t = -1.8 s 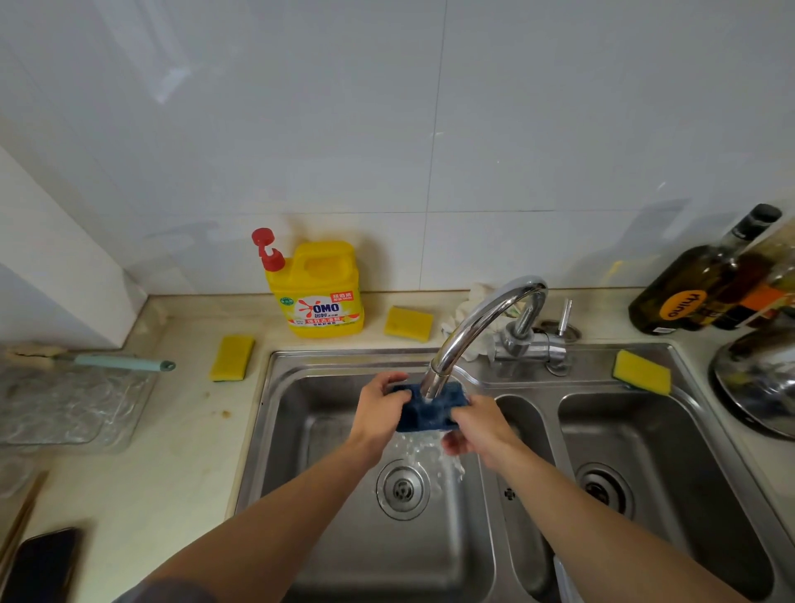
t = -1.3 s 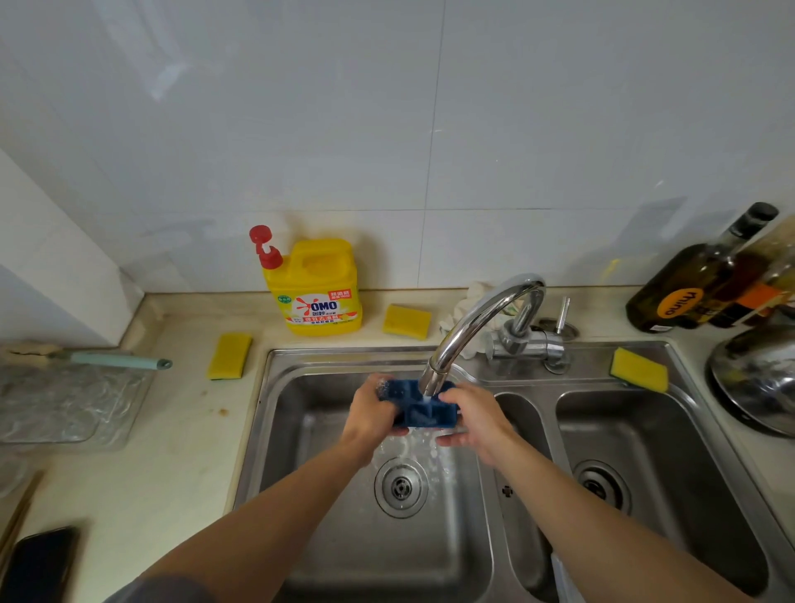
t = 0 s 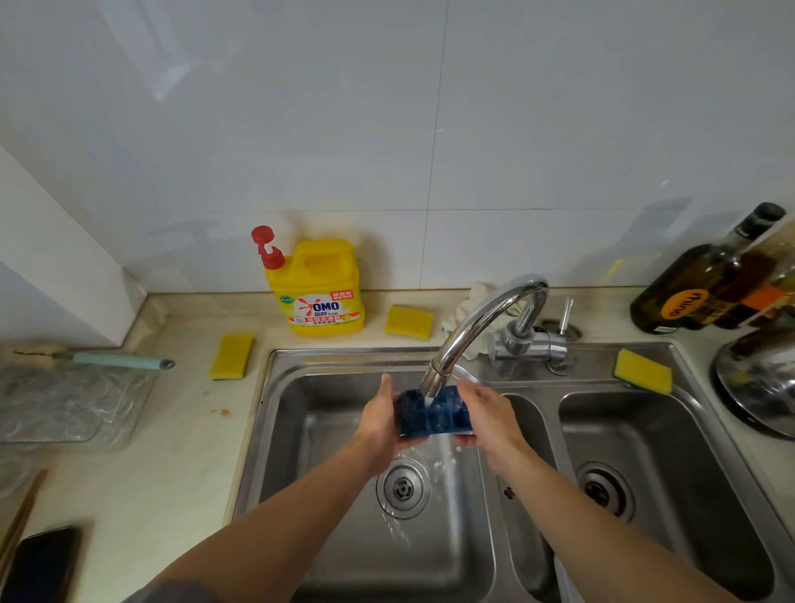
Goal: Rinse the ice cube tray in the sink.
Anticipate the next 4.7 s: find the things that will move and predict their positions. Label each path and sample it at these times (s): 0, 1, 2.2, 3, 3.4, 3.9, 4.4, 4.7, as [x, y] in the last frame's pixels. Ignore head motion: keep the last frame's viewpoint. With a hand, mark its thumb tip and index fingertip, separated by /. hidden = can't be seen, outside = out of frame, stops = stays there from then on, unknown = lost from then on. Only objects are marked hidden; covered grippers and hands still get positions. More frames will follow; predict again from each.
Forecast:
blue silicone ice cube tray: [434, 413] [415, 398] [416, 406] [431, 413] [463, 467] [658, 420] outside outside
left hand: [387, 378]/[420, 398] [368, 350]/[404, 369] [363, 367]/[405, 390] [403, 384]/[418, 391] [439, 431]/[449, 430] [484, 456]/[493, 469] [587, 531]/[605, 546] [611, 511]/[623, 522]
right hand: [458, 383]/[452, 394] [445, 377]/[426, 389] [463, 377]/[440, 390] [469, 385]/[447, 400] [480, 443]/[462, 469] [678, 423]/[678, 426] outside outside

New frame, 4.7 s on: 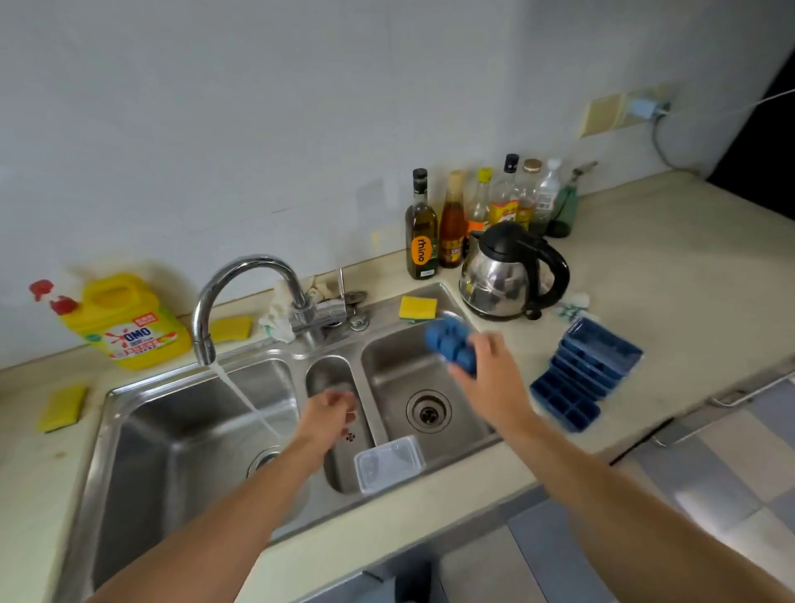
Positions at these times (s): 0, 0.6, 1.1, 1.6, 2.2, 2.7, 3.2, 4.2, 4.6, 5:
blue silicone ice cube tray: [452, 344] [440, 372] [441, 357] [464, 347] [537, 369] [564, 399] [556, 398] stops
blue silicone ice cube tray: [602, 348] [602, 348] [602, 348] [602, 348] [602, 348] [592, 347] [590, 349] [278, 374] [240, 418] [232, 403]
clear plastic tray lid: [605, 343] [605, 343] [605, 343] [605, 343] [605, 343] [594, 342] [592, 344] [267, 372] [231, 417] [223, 399]
left hand: [348, 398]/[356, 402] [374, 352]/[379, 356] [384, 360]/[389, 364] [426, 354]/[426, 340] [503, 356]/[511, 356] [534, 373]/[541, 374] [532, 377]/[536, 378] [249, 354]/[289, 365] [213, 398]/[257, 404] [213, 374]/[249, 395]
right hand: [450, 364]/[465, 340] [437, 372]/[450, 358] [440, 366]/[452, 349] [469, 338]/[474, 350] [569, 322]/[580, 343] [603, 370]/[604, 337] [603, 366]/[602, 333] [263, 392]/[277, 376] [217, 425]/[234, 412] [200, 402]/[221, 397]

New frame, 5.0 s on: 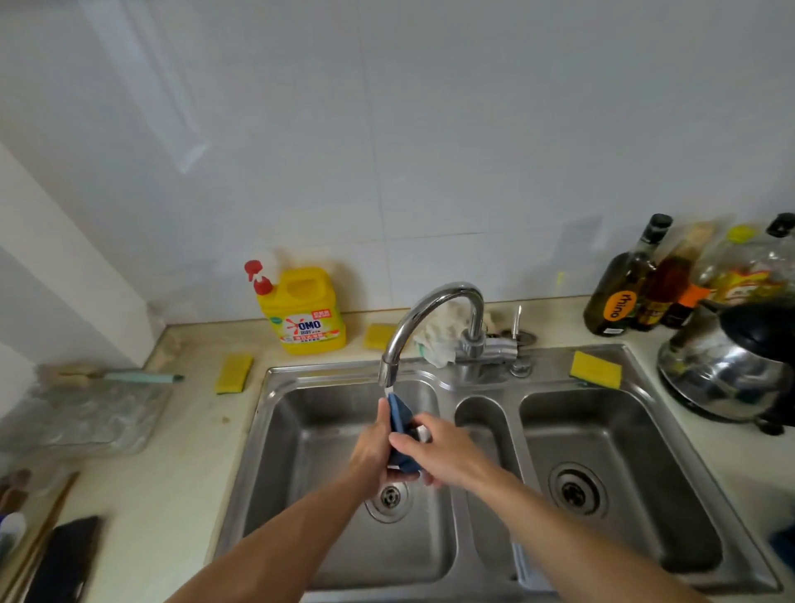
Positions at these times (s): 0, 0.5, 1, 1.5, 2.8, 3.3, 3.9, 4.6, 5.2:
blue silicone ice cube tray: [402, 434] [402, 415] [419, 410] [413, 405] [353, 403] [386, 412] [397, 415] [388, 415] [399, 400]
clear plastic tray lid: [396, 428] [399, 404] [419, 399] [412, 393] [470, 400] [516, 470] [550, 558] [502, 536] [502, 536]
left hand: [390, 397]/[416, 427] [397, 402]/[410, 419] [417, 374]/[426, 407] [413, 372]/[419, 397] [353, 372]/[355, 403] [381, 388]/[388, 410] [388, 389]/[397, 407] [367, 387]/[393, 399] [377, 406]/[388, 401]
right hand: [389, 434]/[400, 429] [388, 405]/[401, 404] [408, 404]/[421, 402] [403, 396]/[413, 398] [472, 410]/[473, 417] [528, 512]/[535, 487] [594, 595]/[557, 518] [406, 432]/[420, 410] [406, 394]/[404, 378]

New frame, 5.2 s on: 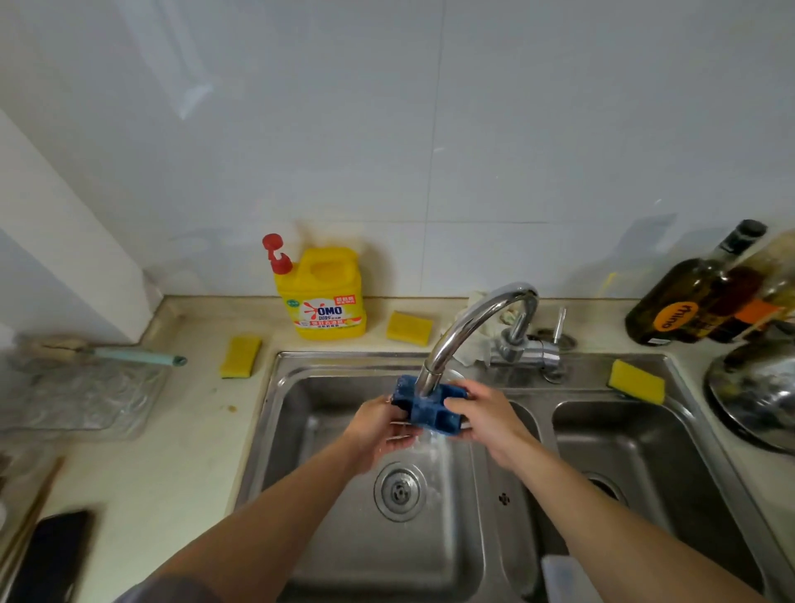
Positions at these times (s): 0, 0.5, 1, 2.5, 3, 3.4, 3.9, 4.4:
blue silicone ice cube tray: [430, 405] [426, 399] [392, 400] [410, 397] [406, 408] [429, 406] [426, 396] [440, 396]
left hand: [406, 410]/[417, 405] [400, 411]/[412, 403] [374, 415]/[386, 403] [409, 408]/[416, 400] [395, 402]/[402, 404] [410, 414]/[415, 406] [408, 412]/[421, 410] [420, 420]/[432, 409]
right hand: [444, 403]/[441, 384] [442, 419]/[433, 405] [416, 406]/[408, 392] [432, 409]/[425, 408] [419, 410]/[420, 396] [433, 404]/[443, 388] [428, 398]/[444, 370] [444, 393]/[463, 359]

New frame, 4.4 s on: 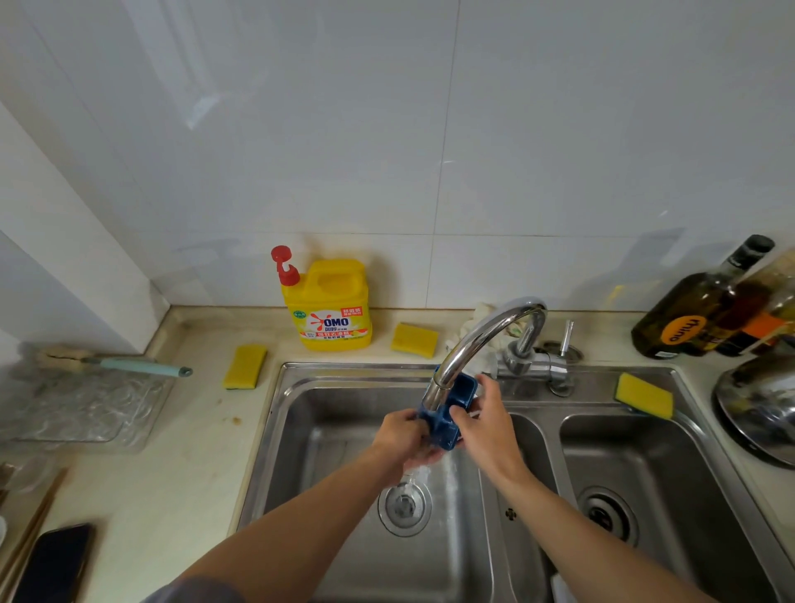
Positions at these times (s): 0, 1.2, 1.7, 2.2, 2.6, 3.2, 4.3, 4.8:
blue silicone ice cube tray: [447, 409] [426, 395] [437, 417] [432, 432] [409, 433] [423, 437] [454, 402] [428, 404]
left hand: [427, 433]/[439, 422] [413, 417]/[416, 419] [422, 439]/[425, 440] [411, 444]/[419, 444] [382, 425]/[389, 438] [399, 432]/[408, 437] [425, 410]/[433, 408] [393, 399]/[401, 399]
right hand: [451, 407]/[470, 372] [432, 426]/[425, 425] [436, 444]/[434, 448] [437, 444]/[438, 445] [441, 419]/[440, 424] [448, 414]/[443, 415] [484, 393]/[482, 380] [460, 402]/[456, 394]

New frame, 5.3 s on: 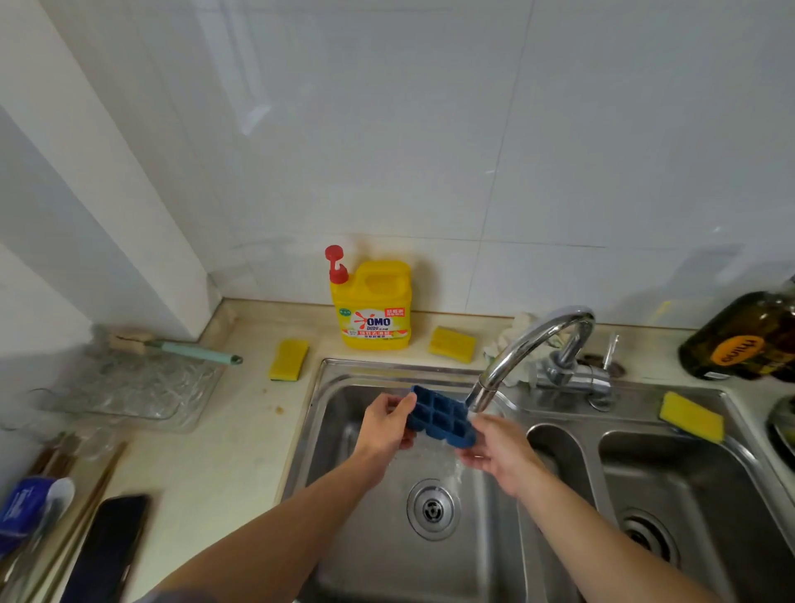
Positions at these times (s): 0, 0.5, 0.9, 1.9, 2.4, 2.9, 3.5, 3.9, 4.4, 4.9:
blue silicone ice cube tray: [441, 416] [487, 437] [474, 427] [484, 441] [482, 429] [469, 417] [511, 449] [508, 462] [607, 402] [719, 537]
left hand: [411, 395]/[410, 405] [454, 435]/[466, 439] [437, 405]/[450, 412] [469, 410]/[462, 405] [460, 406]/[472, 416] [438, 385]/[449, 389] [477, 416]/[489, 429] [451, 443]/[460, 453] [467, 459]/[470, 469] [546, 477]/[553, 493]
right hand: [470, 420]/[463, 424] [520, 431]/[518, 427] [507, 434]/[497, 433] [503, 412]/[480, 429] [499, 398]/[487, 416] [490, 403]/[466, 413] [525, 440]/[506, 448] [514, 468]/[514, 458] [613, 420]/[625, 388] [730, 554]/[748, 521]

